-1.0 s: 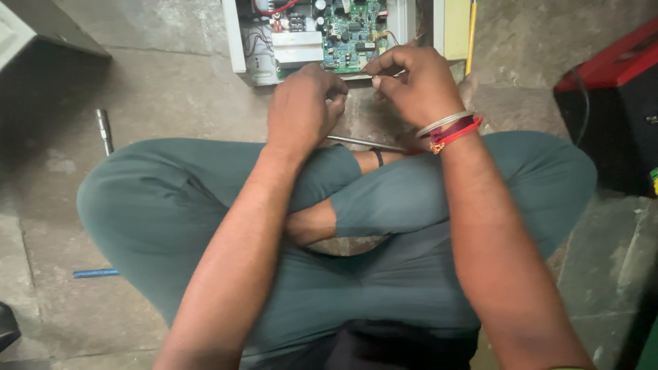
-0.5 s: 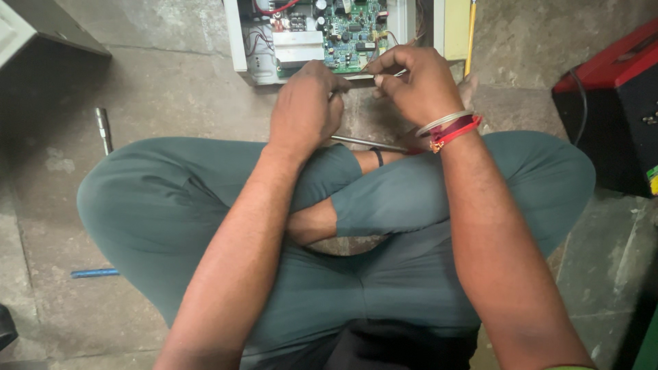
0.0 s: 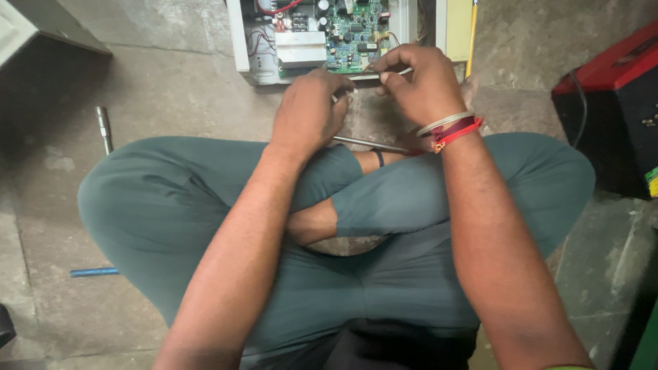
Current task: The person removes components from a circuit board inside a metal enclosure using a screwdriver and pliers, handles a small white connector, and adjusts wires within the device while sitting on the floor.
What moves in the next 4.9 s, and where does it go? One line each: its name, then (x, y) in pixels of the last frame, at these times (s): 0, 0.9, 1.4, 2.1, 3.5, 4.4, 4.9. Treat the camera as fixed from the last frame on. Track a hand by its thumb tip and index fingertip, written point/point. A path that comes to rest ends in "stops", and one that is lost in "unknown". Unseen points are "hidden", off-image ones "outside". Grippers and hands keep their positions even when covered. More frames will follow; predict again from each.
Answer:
small white wire connector: (352, 91) (349, 82) (344, 78) (342, 80) (348, 81) (342, 67) (344, 62)
left hand: (345, 100)/(346, 87) (333, 87)/(340, 79) (332, 86)/(333, 69) (333, 79)/(330, 77) (331, 78)/(333, 70) (329, 67)/(330, 62) (328, 63)/(333, 58)
right hand: (387, 77)/(381, 68) (357, 85)/(355, 86) (349, 76)/(349, 88) (343, 83)/(344, 90) (355, 86)/(347, 78) (355, 67)/(347, 62) (358, 62)/(346, 56)

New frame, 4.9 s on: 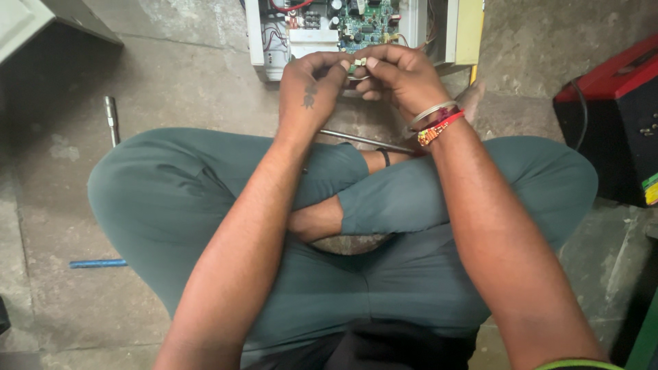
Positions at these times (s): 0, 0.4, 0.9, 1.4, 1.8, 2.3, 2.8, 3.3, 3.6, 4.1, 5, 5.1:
small white wire connector: (358, 63) (361, 60) (361, 61) (363, 65) (363, 63) (367, 64) (366, 70) (366, 70) (368, 71) (365, 70) (361, 78) (361, 77)
small white mating plug: (364, 62) (365, 59) (365, 60) (366, 64) (365, 63) (369, 63) (370, 69) (370, 70) (371, 71) (368, 70) (363, 79) (364, 77)
left hand: (343, 63)/(347, 57) (348, 67)/(352, 59) (350, 68)/(356, 62) (354, 70)/(355, 64) (354, 73)/(356, 65) (360, 71)/(359, 62) (358, 74)/(358, 63) (356, 75)/(358, 64) (357, 77)/(358, 67) (356, 76)/(356, 67) (348, 77)/(353, 61) (347, 75)/(353, 59)
right hand: (371, 62)/(360, 57) (375, 60)/(362, 54) (374, 60)/(367, 60) (373, 66)/(365, 68) (374, 64)/(370, 64) (375, 64)/(372, 55) (375, 72)/(371, 59) (381, 71)/(375, 65) (379, 72)/(374, 65) (375, 73)/(372, 67) (367, 85)/(368, 74) (367, 82)/(370, 71)

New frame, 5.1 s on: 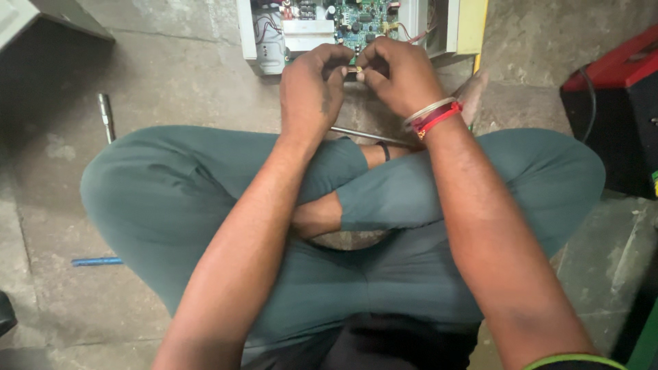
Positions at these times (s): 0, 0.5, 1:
small white mating plug: (361, 70) (361, 63) (388, 44)
left hand: (342, 68)/(349, 51) (350, 64)/(350, 65) (346, 75)/(341, 81)
right hand: (364, 75)/(367, 63) (363, 65)/(364, 57) (387, 50)/(386, 38)

